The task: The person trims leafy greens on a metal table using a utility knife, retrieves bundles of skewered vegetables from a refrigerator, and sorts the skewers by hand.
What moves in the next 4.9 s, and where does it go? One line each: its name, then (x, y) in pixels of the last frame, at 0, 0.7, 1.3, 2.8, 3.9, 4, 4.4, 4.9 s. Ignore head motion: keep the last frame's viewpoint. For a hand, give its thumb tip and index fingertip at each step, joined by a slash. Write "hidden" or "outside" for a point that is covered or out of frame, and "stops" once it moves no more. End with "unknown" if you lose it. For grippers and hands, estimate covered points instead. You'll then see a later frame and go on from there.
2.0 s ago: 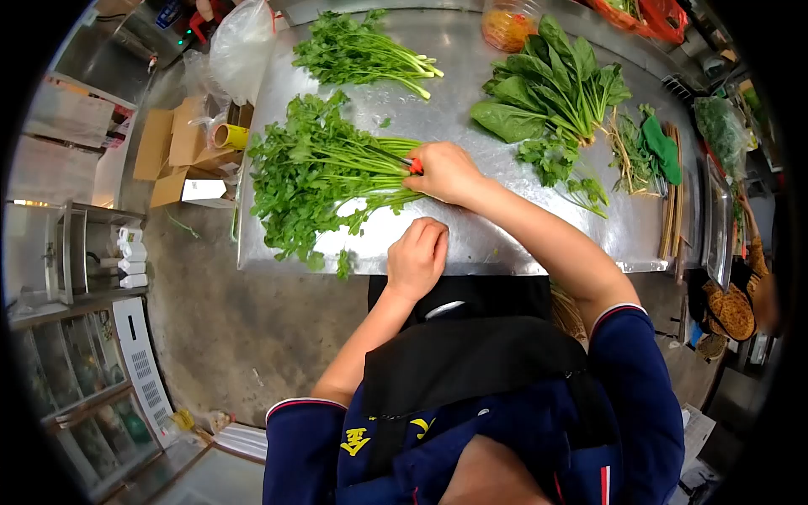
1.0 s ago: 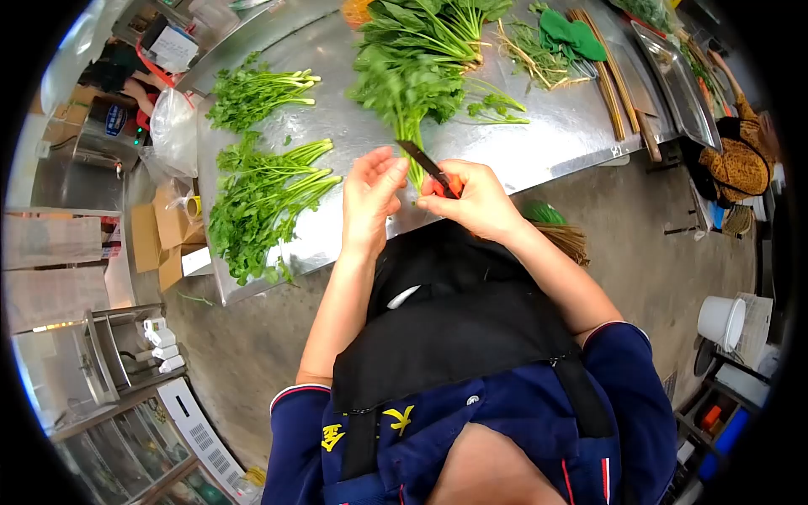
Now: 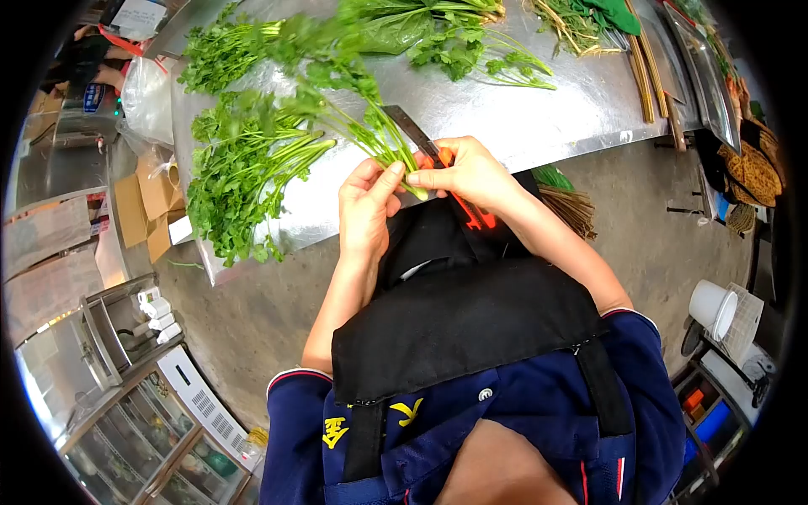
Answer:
red and black utility knife: (443, 169) (434, 172) (429, 164) (460, 174) (450, 143) (430, 143) (536, 11) (354, 50)
cilantro sprig: (353, 107) (328, 133) (323, 152) (334, 148) (339, 153) (332, 153) (315, 155) (333, 153)
thin cilantro stalk: hidden hidden hidden (353, 110) (359, 112) (358, 114) outside hidden
left hand: (400, 165)/(403, 162) (385, 165)/(386, 163) (385, 162)/(382, 158) (414, 168)/(410, 154) (413, 189)/(405, 161) (410, 193)/(399, 163) (403, 188)/(389, 165) (377, 201)/(367, 189)
right hand: (411, 178)/(419, 174) (402, 180)/(405, 174) (402, 172)/(406, 166) (470, 186)/(459, 167) (439, 160)/(448, 140) (423, 154)/(428, 139) outside/(473, 5) (314, 68)/(324, 61)

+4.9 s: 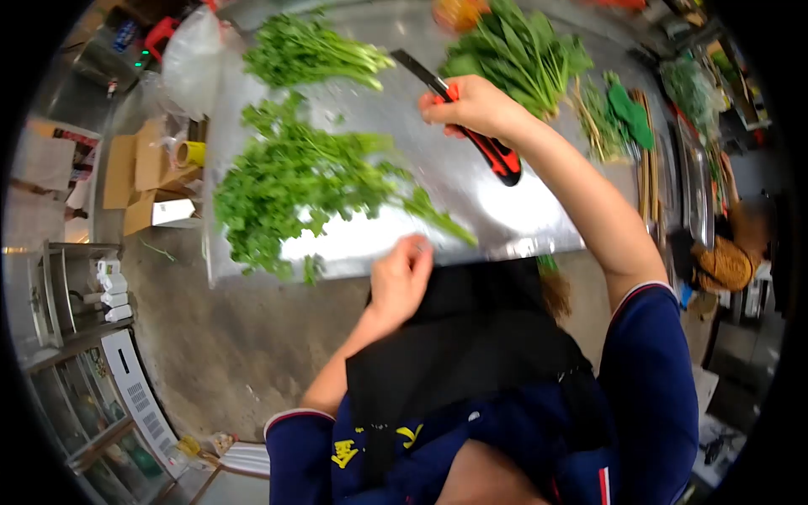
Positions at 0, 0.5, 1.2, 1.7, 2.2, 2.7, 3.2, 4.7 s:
red and black utility knife: (462, 117) (523, 232) (499, 234) (500, 242) (499, 243) (498, 240) (499, 242) (488, 230)
cilantro sprig: (398, 198) (456, 162) (437, 178) (438, 184) (446, 190) (438, 190) (440, 193) (429, 184)
left hand: (428, 254)/(420, 240) (486, 226)/(477, 208) (472, 233)/(467, 224) (465, 232)/(464, 226) (470, 233)/(466, 235) (473, 234)/(469, 238) (464, 229)/(459, 228) (467, 243)/(464, 233)
right hand: (424, 117)/(427, 113) (499, 234)/(496, 218) (476, 235)/(477, 233) (475, 239)/(476, 234) (479, 236)/(476, 229) (476, 245)/(476, 233) (480, 233)/(469, 226) (472, 236)/(472, 226)

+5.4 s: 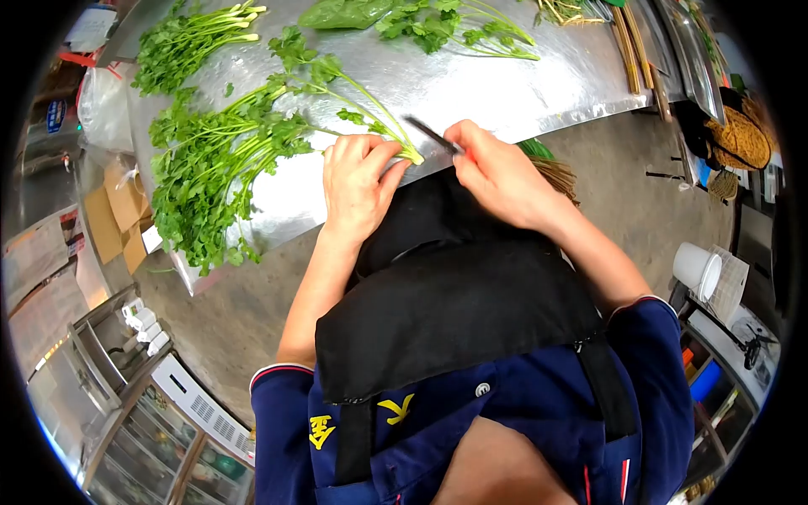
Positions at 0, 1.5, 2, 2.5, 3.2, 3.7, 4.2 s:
red and black utility knife: (456, 150) (460, 176) (500, 162) (499, 136) (499, 125) (485, 147) (487, 150)
cilantro sprig: (341, 101) (348, 103) (338, 93) (138, 66) hidden hidden hidden
cilantro sprig: hidden hidden hidden hidden hidden (219, 164) (81, 269)
left hand: (402, 164)/(395, 152) (404, 161)/(399, 154) (397, 154)/(410, 132) (112, 50)/(102, 28) (203, 112)/(197, 97) (278, 151)/(269, 130) unknown
right hand: (458, 161)/(453, 138) (479, 197)/(470, 177) (490, 166)/(481, 141) (490, 113)/(477, 107) (492, 95)/(479, 99) (477, 142)/(457, 137) (476, 148)/(460, 138)

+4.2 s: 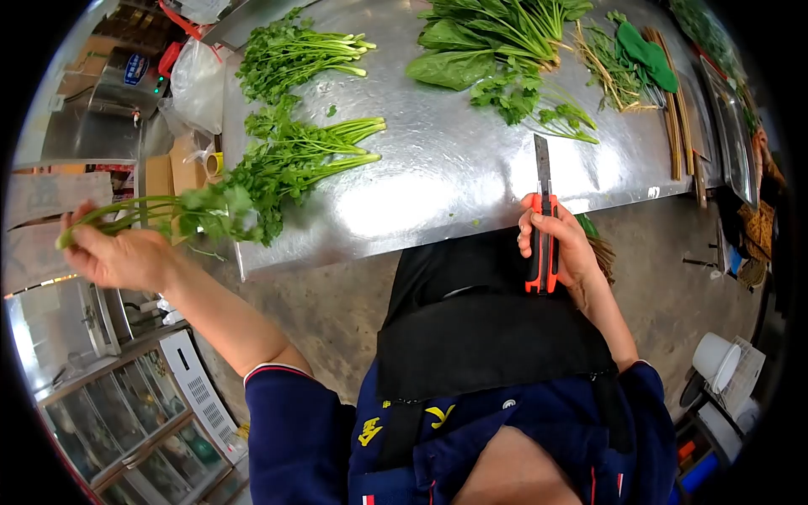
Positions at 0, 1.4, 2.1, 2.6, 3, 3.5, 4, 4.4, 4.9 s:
red and black utility knife: (544, 217) (505, 201) (511, 211) (508, 205) (499, 205) (496, 187) (532, 195) (532, 234) (522, 226)
cilantro sprig: (170, 212) (428, 142) (434, 162) (433, 161) (430, 158) (423, 150) (433, 142) stops
left hand: (76, 226)/(69, 218) (472, 215)/(473, 206) (461, 208)/(466, 205) (466, 208)/(467, 206) (461, 208)/(462, 200) (470, 211)/(472, 194) (483, 208)/(480, 196) stops
right hand: (536, 214)/(524, 204) (480, 224)/(490, 203) (488, 216)/(491, 200) (483, 214)/(491, 195) (475, 221)/(481, 203) (479, 204)/(482, 185) (522, 209)/(527, 187) (535, 248)/(530, 223) (538, 246)/(527, 214)

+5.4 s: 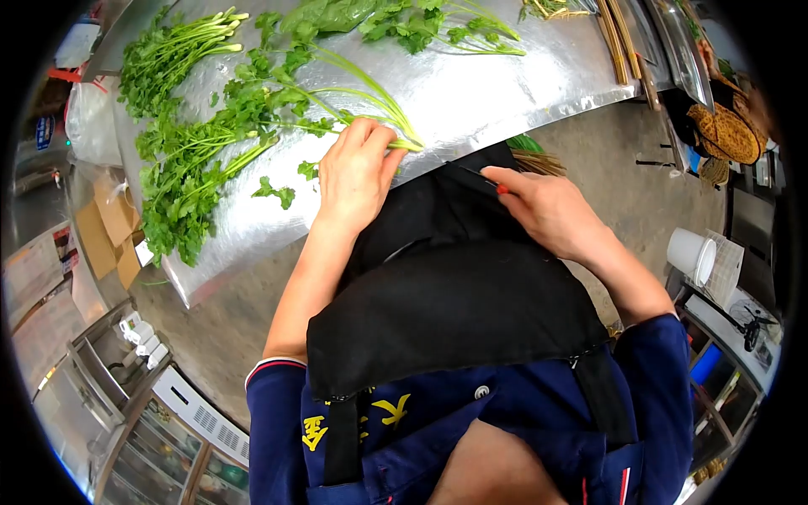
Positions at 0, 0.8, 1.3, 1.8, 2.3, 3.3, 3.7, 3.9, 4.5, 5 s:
red and black utility knife: (497, 188) (458, 122) (462, 117) (468, 122) (413, 118) (415, 140) (415, 141) (421, 139) (416, 138) (410, 126)
cilantro sprig: hidden hidden (186, 156) hidden (333, 93) (346, 112) (349, 118) (344, 115) (335, 103) (335, 106)
right hand: (508, 197)/(496, 172) (455, 119)/(446, 97) (464, 101)/(448, 89) (468, 105)/(452, 93) (401, 141)/(411, 120) (397, 160)/(402, 142) (389, 158)/(397, 139) (390, 149)/(402, 132) (388, 163)/(391, 132) (385, 143)/(390, 123)

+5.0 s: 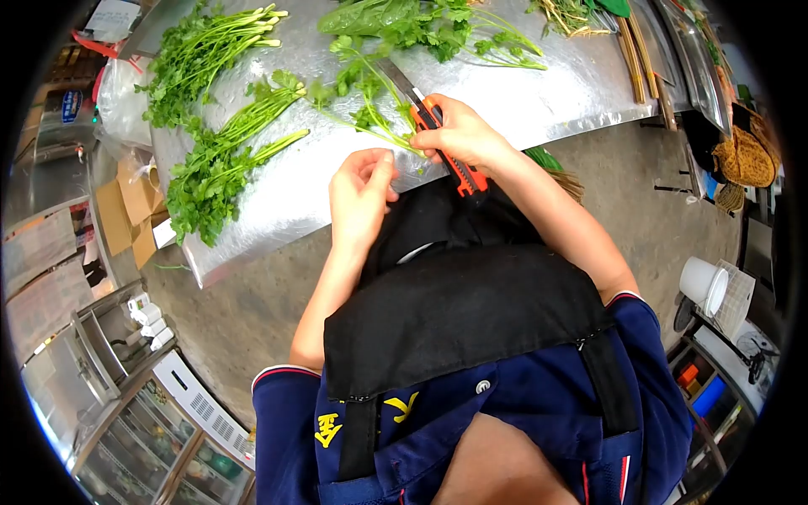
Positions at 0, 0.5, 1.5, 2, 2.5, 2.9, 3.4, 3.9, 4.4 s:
red and black utility knife: (434, 128) (429, 116) (474, 155) (465, 155) (526, 157) (500, 128) (473, 115) (467, 110) (471, 116)
cilantro sprig: (366, 104) (356, 93) (367, 93) (366, 98) (369, 96) (280, 83) (131, 72) hidden hidden
cilantro sprig: hidden hidden hidden hidden hidden hidden hidden (219, 132) (151, 77)
left hand: (393, 160)/(388, 154) (410, 145)/(411, 135) (418, 144)/(417, 135) (416, 144)/(414, 139) (416, 153)/(416, 127) (372, 83)/(380, 56) (172, 37)/(164, 19) (256, 118)/(252, 101) (127, 71)/(120, 59)
right hand: (411, 142)/(416, 124) (421, 131)/(429, 96) (495, 171)/(471, 145) (496, 178)/(470, 144) (533, 171)/(521, 138) (497, 125)/(487, 97) (469, 101)/(461, 83) stops

